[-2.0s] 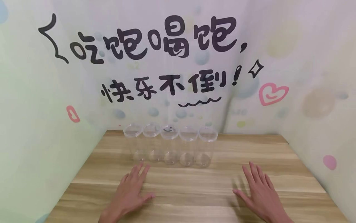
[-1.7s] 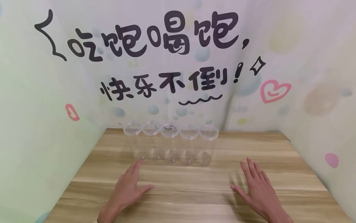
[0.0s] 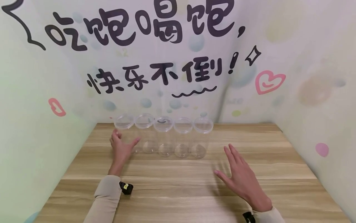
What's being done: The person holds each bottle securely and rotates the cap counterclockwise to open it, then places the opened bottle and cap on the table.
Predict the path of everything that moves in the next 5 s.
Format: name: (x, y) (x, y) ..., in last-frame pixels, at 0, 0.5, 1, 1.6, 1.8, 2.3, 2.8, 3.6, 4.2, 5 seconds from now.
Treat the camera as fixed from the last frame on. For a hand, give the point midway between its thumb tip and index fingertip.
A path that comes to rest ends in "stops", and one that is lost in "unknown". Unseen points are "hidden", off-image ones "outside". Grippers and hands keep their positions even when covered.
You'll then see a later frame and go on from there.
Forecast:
clear plastic bottle: (128, 139) (128, 142) (130, 147) (142, 148) (151, 146) (171, 148) (179, 150) (184, 154) (182, 155) (181, 156)
clear round screw cap: (123, 121) (123, 125) (125, 127) (143, 131) (156, 133) (180, 138) (193, 143) (202, 150) (199, 151) (198, 151)
left hand: (127, 133) (129, 138) (131, 139) (144, 143) (153, 143) (173, 146) (183, 149) (189, 155) (187, 156) (187, 157)

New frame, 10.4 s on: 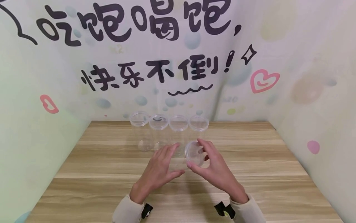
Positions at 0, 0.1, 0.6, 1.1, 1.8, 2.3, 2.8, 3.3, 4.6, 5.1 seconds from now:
clear plastic bottle: (177, 157) (176, 157) (176, 157) (177, 157) (178, 156) (178, 157) (178, 158) (178, 158) (173, 156) (165, 154)
clear round screw cap: (195, 153) (195, 153) (195, 153) (194, 152) (196, 152) (196, 153) (197, 153) (197, 154) (200, 152) (202, 153)
left hand: (181, 158) (181, 158) (181, 158) (182, 157) (182, 157) (182, 158) (182, 159) (182, 159) (178, 157) (170, 155)

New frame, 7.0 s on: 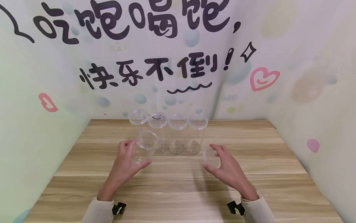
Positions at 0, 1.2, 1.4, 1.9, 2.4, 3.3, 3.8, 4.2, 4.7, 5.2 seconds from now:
clear plastic bottle: (142, 149) (126, 149) (124, 149) (120, 146) (119, 145) (118, 143) (118, 143) (118, 143) (116, 140) (117, 139)
clear round screw cap: (212, 158) (216, 161) (217, 160) (218, 160) (219, 161) (219, 163) stops
left hand: (144, 150) (126, 146) (124, 145) (119, 144) (116, 144) (130, 166) (140, 147) (141, 140) (139, 134) (141, 131)
right hand: (206, 155) (212, 157) (212, 157) (214, 158) (215, 159) (215, 161) stops

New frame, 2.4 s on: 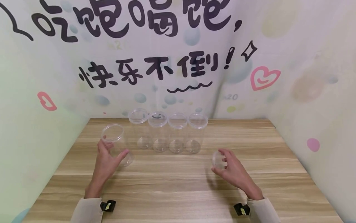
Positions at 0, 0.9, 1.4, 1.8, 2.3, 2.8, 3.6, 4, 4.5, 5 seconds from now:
clear plastic bottle: (118, 145) (118, 143) (118, 143) (118, 143) (116, 140) (117, 138) (112, 140) stops
clear round screw cap: (219, 160) (219, 162) (219, 163) (220, 164) (220, 164) (220, 163) (220, 163) (222, 164) (223, 167) (224, 168)
clear plastic bottle: (142, 133) (142, 133) (142, 133) (142, 133) (142, 133) (142, 132) (141, 134) (141, 137) (142, 142) (141, 145)
clear round screw cap: (139, 116) (139, 116) (139, 116) (139, 116) (139, 116) (139, 116) (138, 117) (137, 120) (138, 125) (137, 126)
left hand: (116, 143) (129, 166) (140, 147) (141, 139) (139, 133) (141, 130) (140, 130) (141, 133) (143, 139) (141, 139)
right hand: (215, 158) (215, 160) (216, 161) (216, 162) (216, 162) (215, 161) (217, 163) (218, 163) (220, 164) (222, 165)

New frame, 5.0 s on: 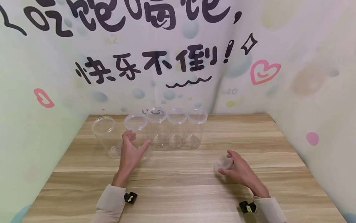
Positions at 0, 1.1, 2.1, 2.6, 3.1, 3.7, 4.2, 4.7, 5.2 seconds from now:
clear plastic bottle: (140, 142) (152, 142) (160, 143) (170, 144) (172, 146) (175, 148) stops
clear round screw cap: (136, 122) (153, 125) (164, 129) (181, 135) (187, 138) (191, 142) (192, 143) stops
left hand: (140, 136) (153, 137) (162, 141) (171, 144) (175, 146) (179, 149) (179, 150) stops
right hand: (222, 160) (223, 164) (221, 160) (210, 140) (198, 138) (190, 141) (190, 141) stops

